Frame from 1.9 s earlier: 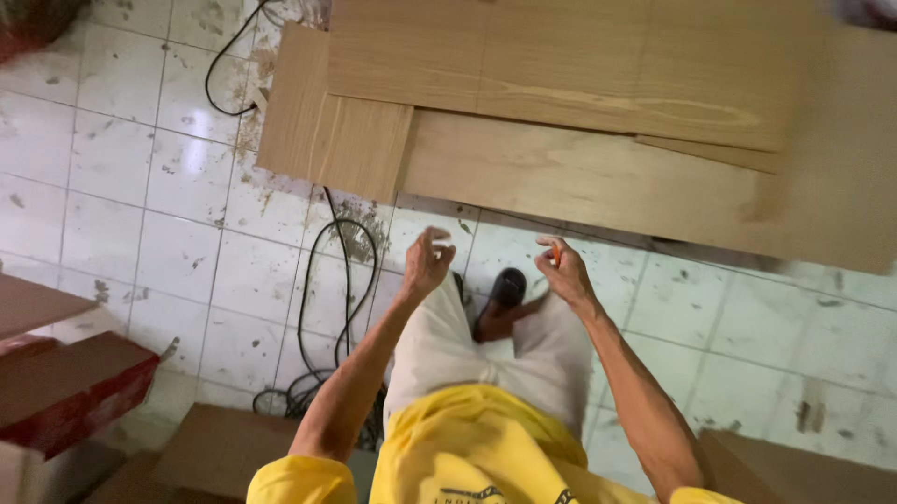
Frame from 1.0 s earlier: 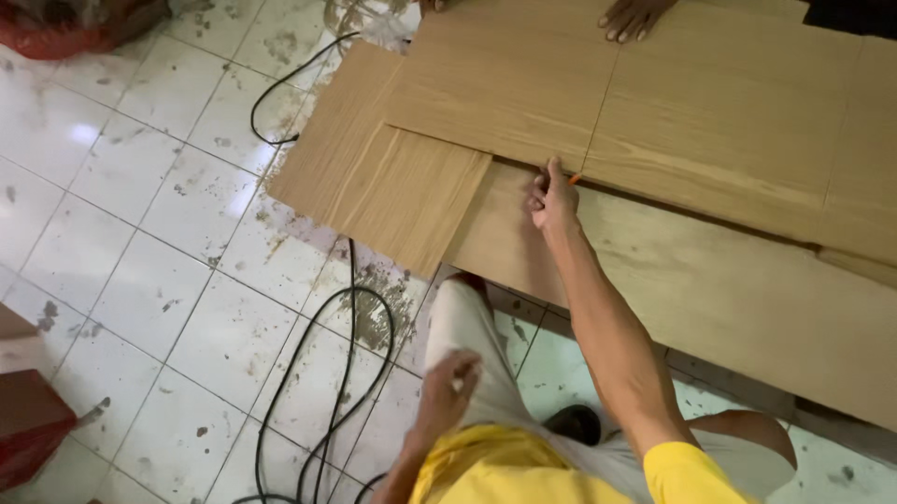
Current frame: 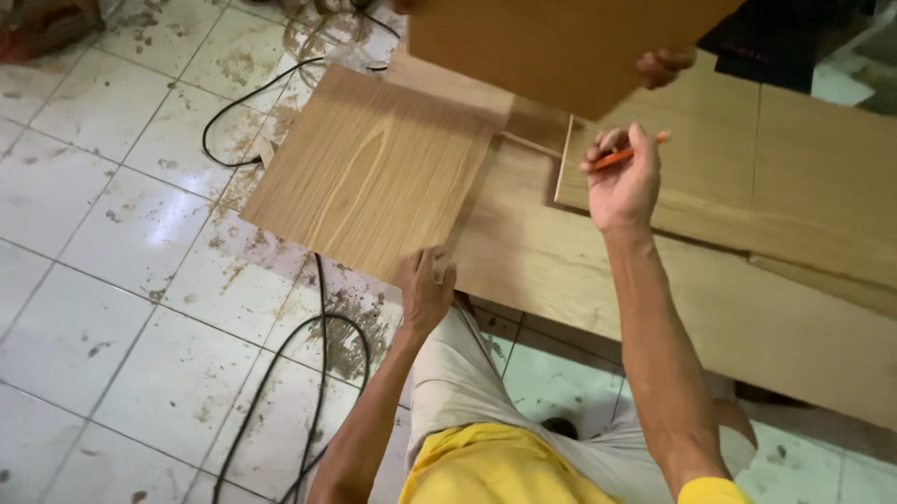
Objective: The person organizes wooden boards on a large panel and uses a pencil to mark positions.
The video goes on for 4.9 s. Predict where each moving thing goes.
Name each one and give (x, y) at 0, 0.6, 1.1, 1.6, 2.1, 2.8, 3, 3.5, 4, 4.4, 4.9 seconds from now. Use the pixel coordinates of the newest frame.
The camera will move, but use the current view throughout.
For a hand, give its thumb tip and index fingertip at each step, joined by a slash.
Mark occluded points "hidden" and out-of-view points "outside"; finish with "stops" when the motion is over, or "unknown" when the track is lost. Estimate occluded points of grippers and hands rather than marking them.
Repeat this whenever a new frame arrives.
orange pencil: (624, 153) (566, 201) (509, 126) (498, 133) (527, 261) (683, 287) (772, 261) (753, 253) (879, 246) hidden hidden
square wooden board with oval grain: (827, 189) (827, 189) (827, 189) (827, 189) (827, 189) (827, 189) (827, 189) (849, 198) outside outside (782, 410)
left hand: (455, 273)/(450, 261) (478, 347)/(476, 345) (468, 330)/(464, 328) (463, 327)/(459, 325) (467, 328)/(462, 328) (458, 330)/(460, 334) (458, 335)/(457, 336) (459, 336)/(457, 334) (461, 331)/(458, 335) (525, 356)/(522, 346) (702, 433)/(696, 403)
right hand: (639, 132)/(612, 152) (549, 202)/(550, 198) (499, 124)/(498, 117) (492, 136)/(491, 130) (517, 260)/(514, 251) (673, 289)/(666, 277) (764, 265)/(788, 255) (776, 252)/(799, 232) (884, 239)/outside outside outside

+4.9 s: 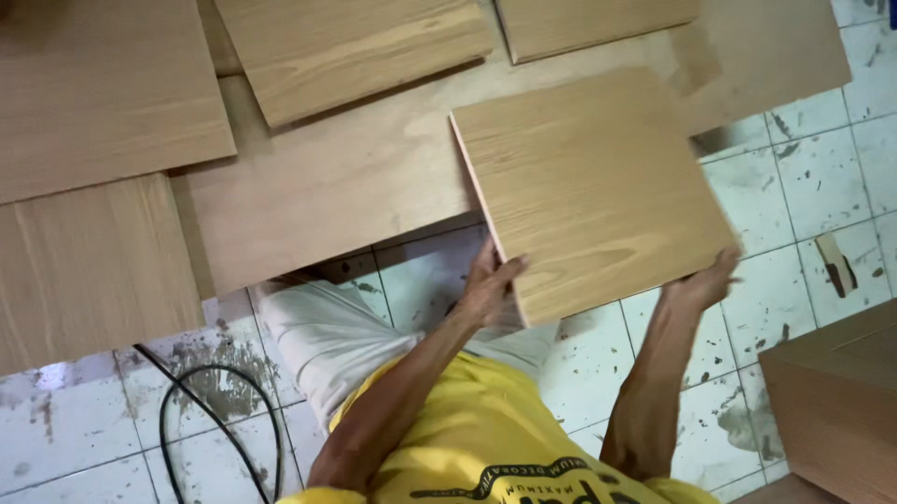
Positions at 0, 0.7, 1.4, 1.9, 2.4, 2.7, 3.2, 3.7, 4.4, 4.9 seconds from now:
orange pencil: hidden (475, 162) (465, 165) (499, 318) (526, 312) (524, 301) (519, 283) (513, 261) (456, 198) (457, 167)
square wooden board with oval grain: (591, 193) (543, 210) (540, 208) (540, 214) (537, 212) (540, 209) (487, 208) (344, 178) (308, 94) (307, 70)
left hand: (529, 267)/(520, 237) (471, 290)/(463, 256) (466, 317)/(464, 288) (447, 294)/(463, 297) (448, 283)/(464, 286) (486, 306)/(489, 287) (393, 335)/(409, 309) (247, 329)/(268, 301) (215, 304)/(223, 269) (240, 310)/(215, 296)
right hand: (736, 258)/(718, 246) (461, 165)/(458, 158) (453, 163)/(448, 169) (488, 317)/(483, 314) (515, 308)/(504, 310) (630, 317)/(629, 322) (629, 305)/(618, 301) (497, 258)/(520, 275) (444, 180)/(448, 173) (429, 159)/(439, 162)

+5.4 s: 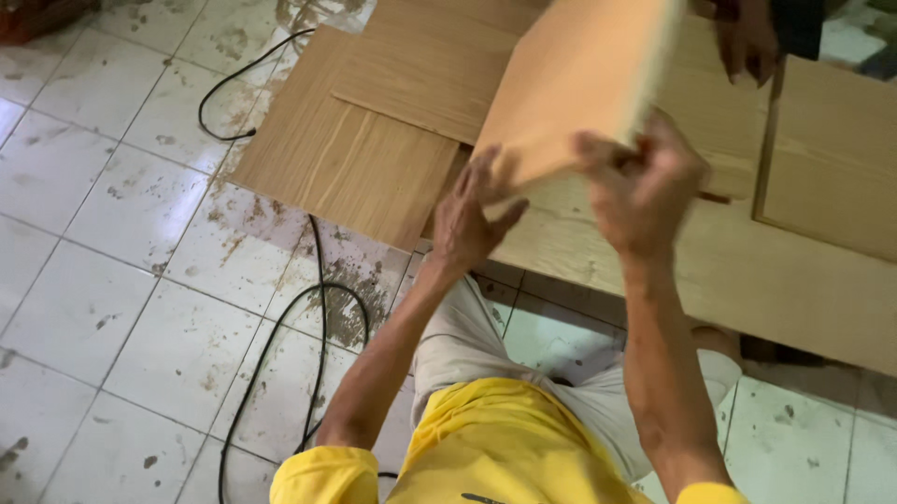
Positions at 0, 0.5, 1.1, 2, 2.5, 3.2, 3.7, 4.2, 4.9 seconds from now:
orange pencil: (625, 256) (552, 252) (565, 260) (567, 261) (560, 264) (544, 304) (534, 329) (524, 320) hidden
square wooden board with oval grain: (575, 84) (386, 67) (438, 58) (452, 54) stops
left hand: (527, 208)/(500, 149) (374, 142)/(365, 144) (412, 99)/(417, 129) (443, 185)/(447, 194) (464, 315)/(464, 320) (470, 308)/(468, 316) (464, 306)/(464, 314) stops
right hand: (586, 142)/(611, 131) (531, 260)/(542, 264) (545, 262)/(540, 263) (547, 261)/(539, 263) (543, 266)/(536, 270) (536, 320)/(533, 343) (524, 338)/(529, 348) (524, 323)/(519, 345) (518, 330)/(521, 342)

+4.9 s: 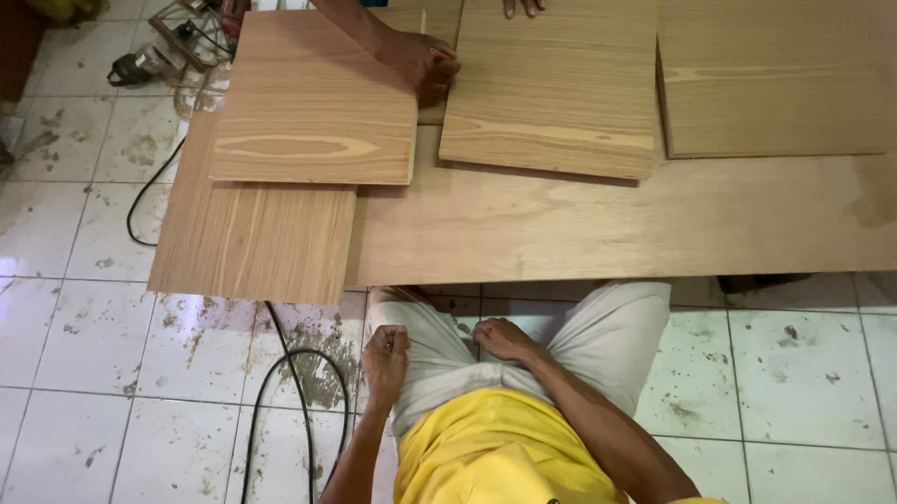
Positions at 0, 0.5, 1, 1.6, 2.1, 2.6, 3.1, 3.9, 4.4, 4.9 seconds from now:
left hand: (402, 336)/(406, 341) (395, 340)/(397, 333) (434, 347)/(433, 352) (423, 329)/(426, 337) (423, 327)/(427, 331) (417, 330)/(420, 333) (413, 333)/(416, 333) (399, 325)/(409, 342) (400, 327)/(403, 331) (404, 337)/(403, 322)

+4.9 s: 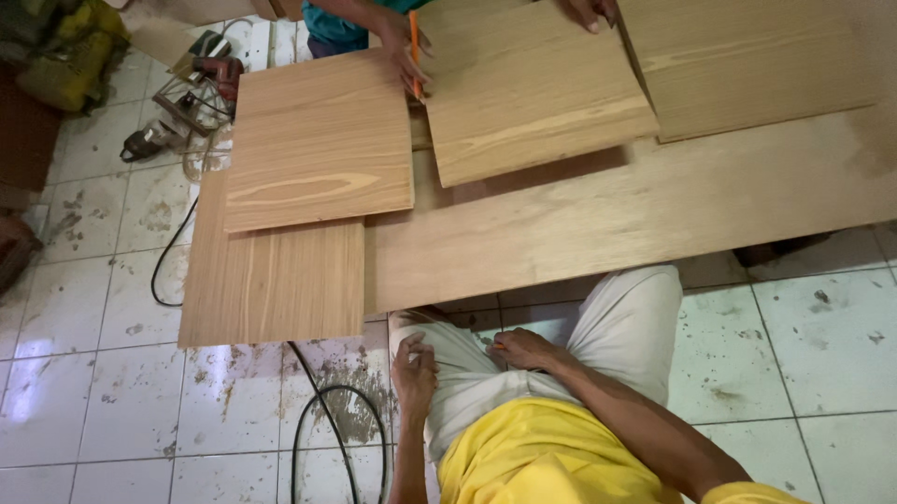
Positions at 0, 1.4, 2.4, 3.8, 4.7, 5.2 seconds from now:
orange pencil: hidden (501, 351) (498, 348) (706, 307) hidden hidden
stack of square wooden boards: (533, 87) (533, 87) (533, 87) (524, 238) (531, 258) (559, 284)
left hand: (429, 358)/(426, 344) (427, 349)/(434, 353) (431, 350)/(434, 354) (423, 328)/(438, 313) (452, 316)/(447, 318) (484, 283)/(470, 292)
right hand: (487, 357)/(502, 361) (492, 364)/(502, 362) (494, 354)/(508, 363) (671, 303)/(688, 309) (631, 266)/(640, 276) (673, 310)/(669, 317)

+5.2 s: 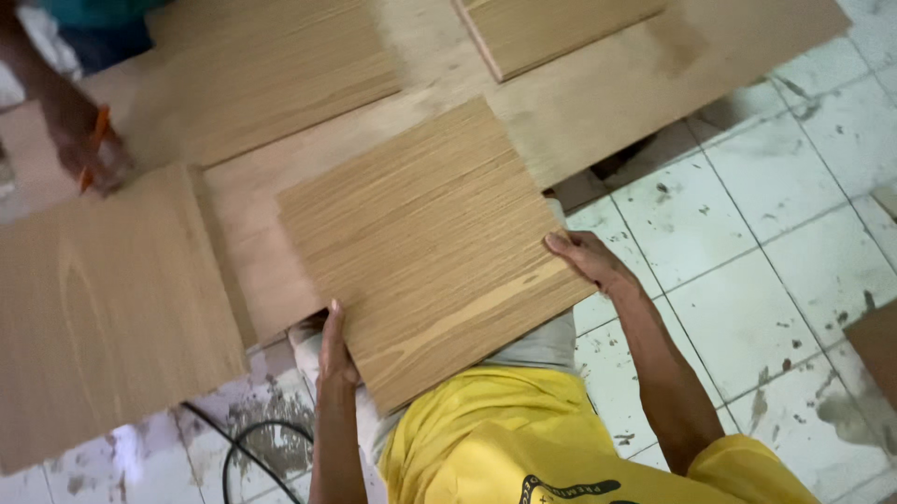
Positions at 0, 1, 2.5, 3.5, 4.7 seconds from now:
stack of square wooden boards: (437, 249) (518, 270) (569, 292) (575, 285) outside
left hand: (356, 275)/(351, 285) (432, 304)/(418, 261) (481, 305)/(470, 273) (486, 302)/(482, 277) (677, 313)/(665, 293)
right hand: (542, 244)/(543, 249) (634, 292)/(613, 303) (667, 289)/(657, 297) (677, 303)/(651, 293) outside

